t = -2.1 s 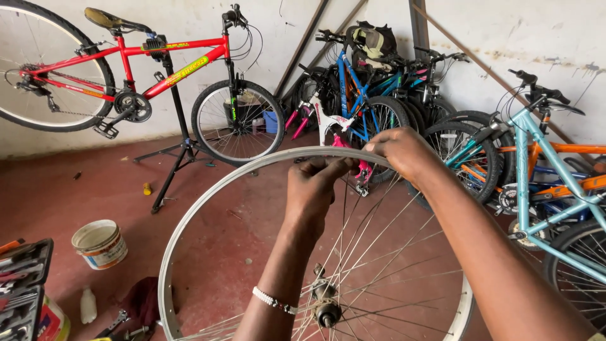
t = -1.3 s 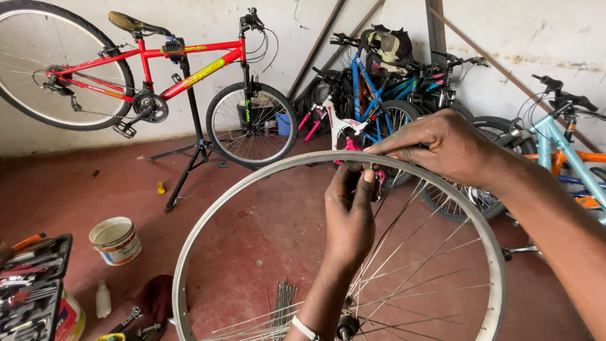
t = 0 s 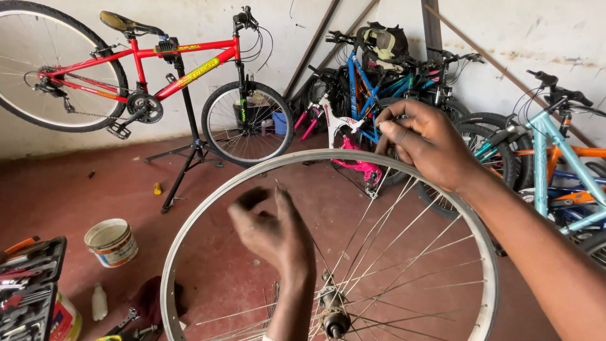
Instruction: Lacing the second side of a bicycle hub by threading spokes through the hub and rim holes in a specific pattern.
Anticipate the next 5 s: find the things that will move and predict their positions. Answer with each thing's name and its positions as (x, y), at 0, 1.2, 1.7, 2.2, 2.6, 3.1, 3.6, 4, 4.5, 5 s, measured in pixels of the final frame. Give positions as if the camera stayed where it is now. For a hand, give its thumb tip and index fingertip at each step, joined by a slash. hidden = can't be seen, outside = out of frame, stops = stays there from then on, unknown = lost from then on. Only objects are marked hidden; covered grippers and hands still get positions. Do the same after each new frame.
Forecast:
silver bicycle wheel with hub and spokes: (330, 297) (332, 295) (328, 299) (324, 300) (324, 303) (327, 309) (329, 308) (351, 295) (327, 284) (330, 293)
left hand: (279, 191)/(258, 191) (335, 168)/(344, 159) (316, 204)/(322, 232) (286, 216)/(295, 241) (383, 185)/(381, 185) (390, 173)/(387, 179) (387, 176)/(392, 185) (336, 162)/(350, 165) (301, 162)/(305, 161) (314, 164)/(310, 171)
right hand: (385, 128)/(376, 121) (363, 138)/(355, 138) (367, 143)/(373, 164) (366, 144)/(368, 158) (372, 133)/(371, 149) (368, 134)/(367, 152) (371, 117)/(374, 136) (365, 124)/(382, 155) (331, 127)/(349, 154) (350, 134)/(360, 164)

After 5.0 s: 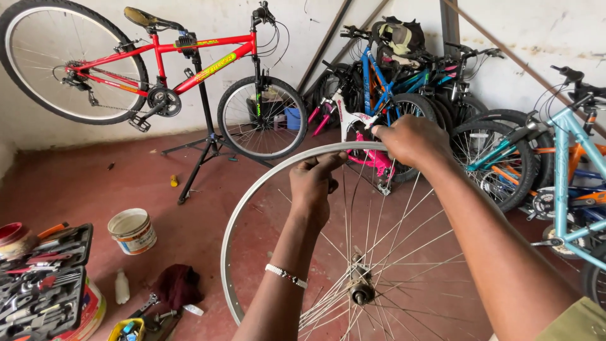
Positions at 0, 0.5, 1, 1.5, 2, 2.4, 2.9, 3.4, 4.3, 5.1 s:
silver bicycle wheel with hub and spokes: (360, 276) (363, 277) (366, 276) (365, 277) (368, 278) (371, 277) (369, 279) (369, 280) (374, 276) (369, 276)
left hand: (347, 153)/(342, 160) (349, 154)/(352, 163) (360, 154)/(353, 159) (353, 156)/(351, 156) (350, 160)/(357, 164) (355, 153)/(351, 158) (354, 158)/(356, 157) (353, 157)/(351, 160) (358, 158)/(349, 162) (357, 158)/(354, 157)
right hand: (380, 125)/(389, 154) (377, 128)/(391, 158) (383, 128)/(395, 156) (383, 128)/(401, 146) (386, 128)/(401, 143) (387, 128)/(403, 143) (390, 129)/(404, 141) (395, 125)/(408, 138) (401, 121)/(411, 139) (403, 122)/(411, 139)

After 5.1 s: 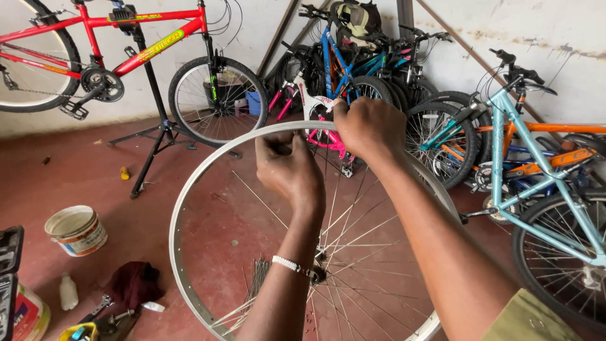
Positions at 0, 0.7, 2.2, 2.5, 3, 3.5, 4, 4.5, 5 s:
silver bicycle wheel with hub and spokes: (312, 256) (312, 257) (309, 259) (301, 258) (293, 261) (299, 263) (293, 264) stops
left hand: (297, 139)/(293, 138) (295, 136)/(299, 135) (334, 115)/(331, 112) (325, 112)/(322, 108) (316, 113)/(312, 111) (327, 119)/(318, 119) (314, 121)/(321, 111) stops
right hand: (341, 101)/(352, 118) (339, 116)/(348, 112) (362, 109)/(364, 145) (385, 110)/(385, 120) (304, 150)/(298, 151) (310, 142)/(310, 136) (309, 134)/(315, 136) (312, 139)/(309, 143) (307, 158)/(309, 156)

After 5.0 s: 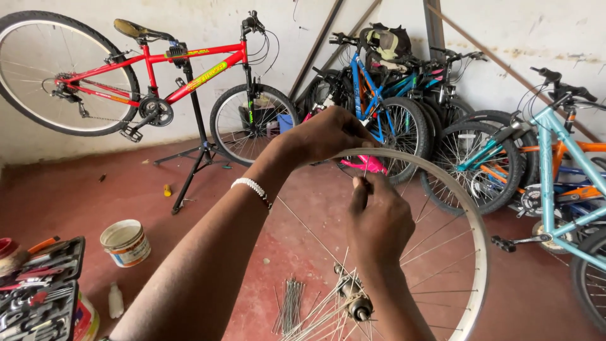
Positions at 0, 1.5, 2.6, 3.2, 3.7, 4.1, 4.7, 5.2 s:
left hand: (369, 145)/(371, 141) (380, 141)/(386, 137) (379, 143)/(380, 139) (372, 129)/(366, 143) (329, 159)/(367, 145) (353, 145)/(366, 154) (337, 147)/(345, 148) (347, 137)/(366, 154)
right hand: (361, 182)/(363, 180) (367, 176)/(359, 178) (365, 176)/(356, 179) (352, 187)/(351, 186) (344, 225)/(346, 212) (368, 240)/(357, 213) (354, 237)/(354, 224) (363, 217)/(367, 218)

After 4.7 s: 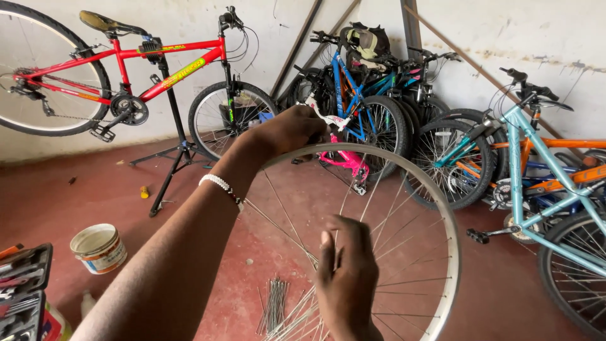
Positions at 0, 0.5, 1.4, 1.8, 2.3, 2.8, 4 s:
silver bicycle wheel with hub and spokes: (324, 284) (326, 287) (346, 288) (338, 291) (333, 286) stops
small round metal spoke wrench: hidden hidden hidden hidden hidden (342, 275) (340, 182)
left hand: (313, 145)/(321, 147) (320, 135)/(340, 152) (372, 141)/(343, 151) (355, 140)/(343, 147) (352, 144)/(348, 146) (354, 145)/(337, 153) (353, 146)/(333, 155)
right hand: (328, 235)/(328, 222) (338, 215)/(342, 216) (334, 196)/(342, 197) (342, 162)/(342, 166) (333, 178)/(336, 170) (346, 267)/(335, 252) (338, 193)/(346, 180)

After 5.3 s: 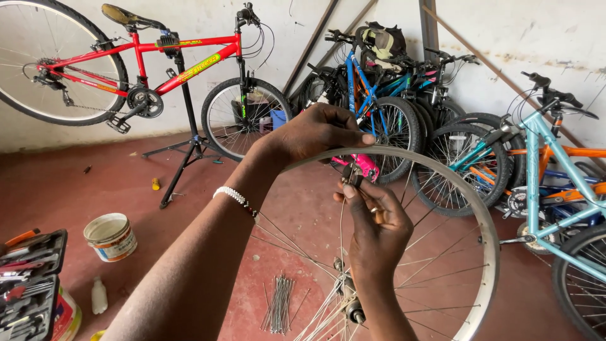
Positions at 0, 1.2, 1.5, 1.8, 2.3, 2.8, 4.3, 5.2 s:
silver bicycle wheel with hub and spokes: (348, 289) (342, 290) (345, 297) (346, 301) stops
left hand: (375, 141)/(351, 150) (357, 137)/(348, 145) (357, 140)/(347, 152) (364, 139)/(348, 157) (362, 137)/(354, 146) (367, 144)/(349, 161) (369, 138)/(353, 160) (363, 140)/(344, 158)
right hand: (347, 189)/(351, 181) (360, 164)/(354, 170) (360, 169)/(339, 179) (336, 171)/(356, 175) (363, 173)/(350, 178) (338, 173)/(352, 179) (375, 170)/(338, 193) (372, 178)/(340, 192)

